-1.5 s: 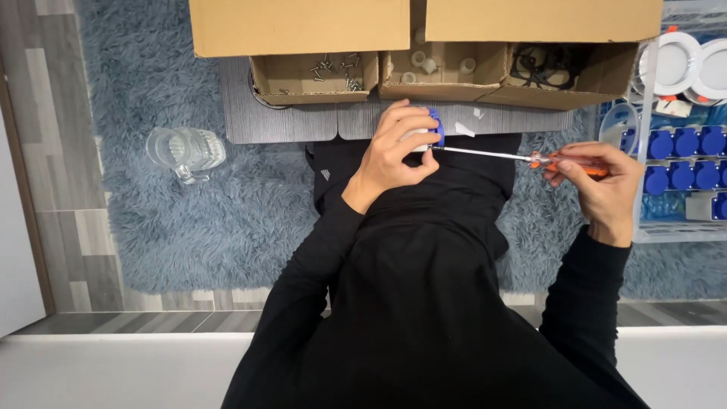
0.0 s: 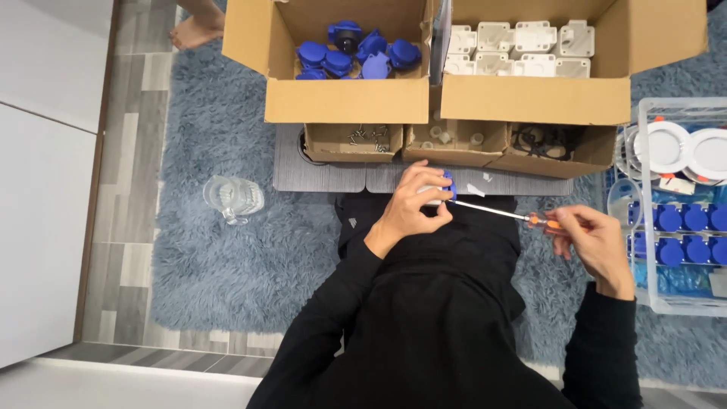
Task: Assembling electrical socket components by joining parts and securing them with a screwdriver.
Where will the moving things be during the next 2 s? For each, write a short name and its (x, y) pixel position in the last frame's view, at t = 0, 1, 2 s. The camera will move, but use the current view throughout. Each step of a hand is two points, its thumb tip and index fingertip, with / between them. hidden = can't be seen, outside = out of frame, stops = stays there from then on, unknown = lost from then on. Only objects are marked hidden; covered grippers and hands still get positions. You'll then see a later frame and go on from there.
right hand: (560, 213)/(550, 216) (562, 215)/(558, 201) (572, 216)/(568, 215)

